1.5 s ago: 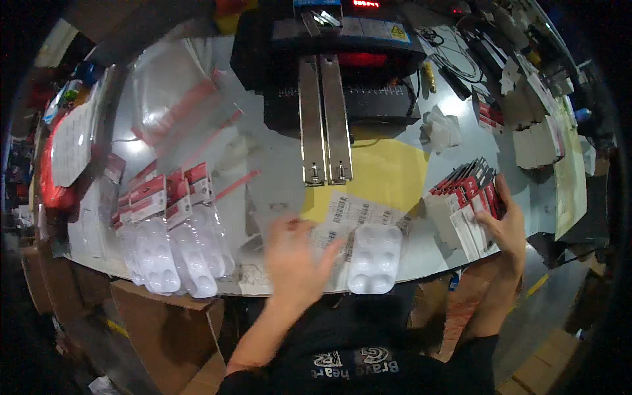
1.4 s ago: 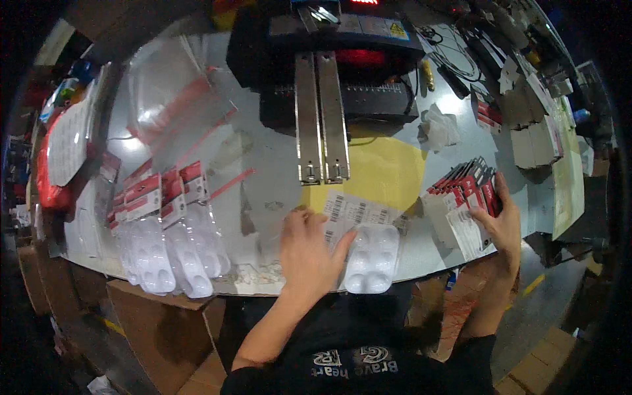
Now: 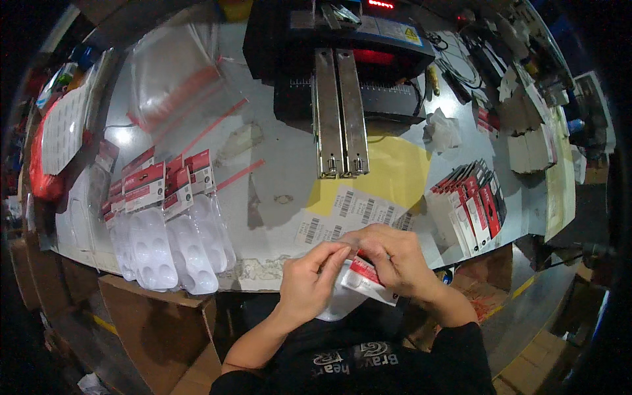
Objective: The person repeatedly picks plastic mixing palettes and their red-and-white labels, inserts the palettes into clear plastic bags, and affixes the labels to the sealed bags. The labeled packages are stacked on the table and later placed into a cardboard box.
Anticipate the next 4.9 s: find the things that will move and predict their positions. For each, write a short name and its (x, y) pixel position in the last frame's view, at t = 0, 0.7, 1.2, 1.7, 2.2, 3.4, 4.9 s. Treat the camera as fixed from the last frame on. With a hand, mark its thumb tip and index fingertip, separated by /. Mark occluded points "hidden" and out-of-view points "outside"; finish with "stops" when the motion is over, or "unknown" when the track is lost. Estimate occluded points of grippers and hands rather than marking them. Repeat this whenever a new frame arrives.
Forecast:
white palette in clear bag: (341, 299) (349, 290) (348, 292) (331, 286) (324, 279) (230, 293) (148, 229)
red-and-white header label: (368, 279) (385, 244) (374, 254) (354, 234) (334, 221) (217, 223) (144, 180)
left hand: (344, 254)/(345, 248) (344, 256)/(344, 251) (343, 263)/(344, 257) (320, 248)/(319, 243) (304, 238)/(304, 234) (178, 240)/(190, 241) (328, 257)/(323, 234)
right hand: (355, 254)/(352, 240) (370, 244)/(384, 219) (373, 243)/(374, 237) (398, 213)/(389, 213) (376, 244)/(368, 251) (460, 159)/(465, 146) (482, 211)/(502, 189)

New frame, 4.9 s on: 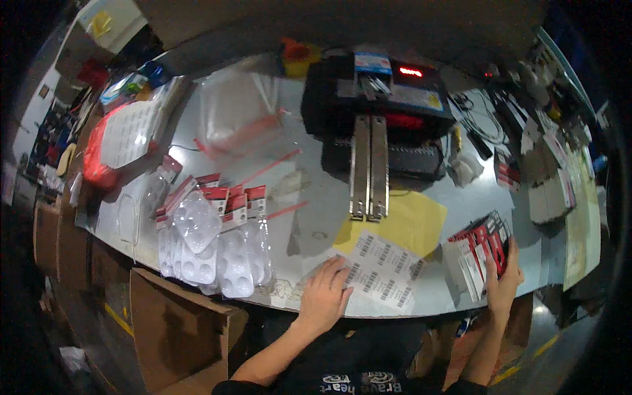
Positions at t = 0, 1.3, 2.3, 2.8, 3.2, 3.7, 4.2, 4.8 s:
bunch of packaged palettes: (240, 247) (270, 252) (307, 261) (328, 264) (319, 250) (341, 258) (252, 250) (276, 240)
left hand: (349, 291)/(348, 270) (254, 271)/(240, 241) (295, 319)/(229, 237) (296, 306)/(256, 226) (310, 304)/(270, 230) (317, 302)/(290, 237) (248, 270)/(242, 239) (274, 295)/(219, 240)
right hand: (495, 259)/(516, 238) (286, 271)/(295, 238) (339, 323)/(329, 245) (345, 314)/(335, 254) (335, 314)/(325, 259) (344, 279)/(333, 271) (245, 279)/(256, 265) (289, 305)/(280, 267)

